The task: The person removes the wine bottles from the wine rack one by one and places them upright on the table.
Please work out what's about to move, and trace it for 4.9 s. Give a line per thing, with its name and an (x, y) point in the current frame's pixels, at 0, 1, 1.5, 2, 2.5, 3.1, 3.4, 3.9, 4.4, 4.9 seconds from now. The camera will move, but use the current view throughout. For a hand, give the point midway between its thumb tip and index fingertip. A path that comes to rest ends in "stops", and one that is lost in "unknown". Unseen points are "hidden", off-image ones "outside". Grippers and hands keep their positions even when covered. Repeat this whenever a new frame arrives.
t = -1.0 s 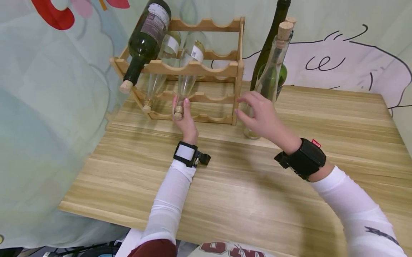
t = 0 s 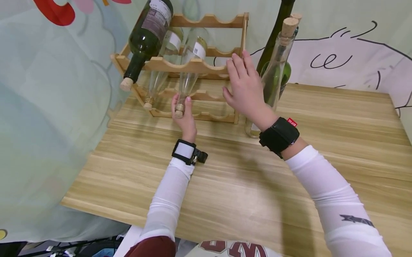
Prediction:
clear corked glass bottle with white label: (191, 69) (190, 71) (189, 75) (188, 79) (187, 83) (184, 87) (182, 89) (181, 90) (181, 91) (176, 101)
left hand: (177, 96) (174, 100) (173, 104) (168, 105) (164, 112) (159, 117) (156, 121) (156, 123) (156, 123) (149, 132)

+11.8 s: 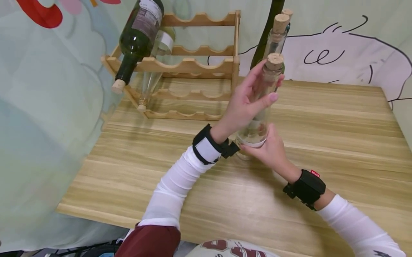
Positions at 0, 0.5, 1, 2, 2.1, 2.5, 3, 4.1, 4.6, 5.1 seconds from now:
clear corked glass bottle with white label: (259, 112) (262, 108) (262, 103) (260, 91) stops
left hand: (265, 78) (269, 73) (268, 67) (264, 54) (264, 54) (251, 65) (203, 77) (128, 77) (120, 68) (121, 69)
right hand: (242, 135) (245, 132) (245, 125) (245, 113) stops

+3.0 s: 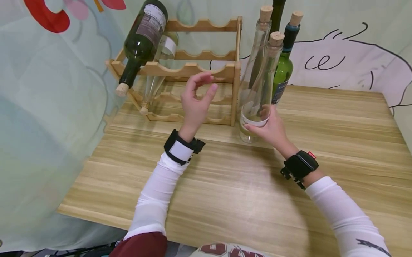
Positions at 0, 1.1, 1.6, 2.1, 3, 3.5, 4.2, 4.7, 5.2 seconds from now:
left hand: (205, 81) (132, 80) (124, 72) (125, 72) (124, 72) (124, 72) (124, 75) stops
right hand: (246, 117) (246, 116) (246, 116) (246, 116) (225, 100) (206, 81) (208, 85) stops

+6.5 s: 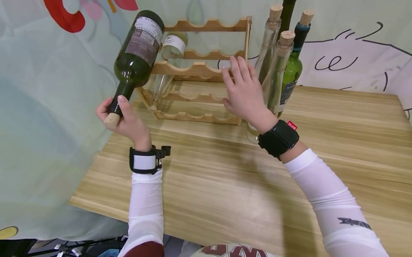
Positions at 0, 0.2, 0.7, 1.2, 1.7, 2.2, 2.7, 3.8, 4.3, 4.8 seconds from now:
dark green wine bottle with purple label: (135, 61) (136, 60) (133, 68) (130, 74) (125, 79) (122, 85) (119, 89) (157, 136) (175, 145) (186, 153)
left hand: (112, 98) (112, 100) (111, 107) (108, 118) (104, 131) (97, 139) (94, 145) (83, 170) (111, 161) (132, 159)

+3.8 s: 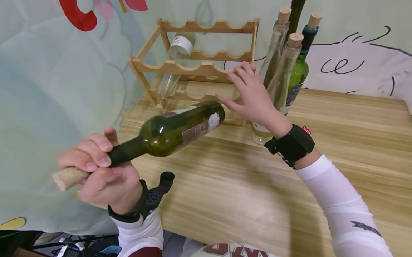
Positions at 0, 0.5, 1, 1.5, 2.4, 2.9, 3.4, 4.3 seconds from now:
dark green wine bottle with purple label: (166, 134) (183, 143) (193, 151) (213, 150) (257, 144) (267, 141) (276, 139) (293, 124)
left hand: (96, 165) (123, 157) (143, 155) (179, 132) (252, 123) (266, 121) (277, 124) (295, 106)
right hand: (218, 89) (200, 137) (202, 151) (218, 154) (248, 152) (255, 149) (260, 148) (274, 135)

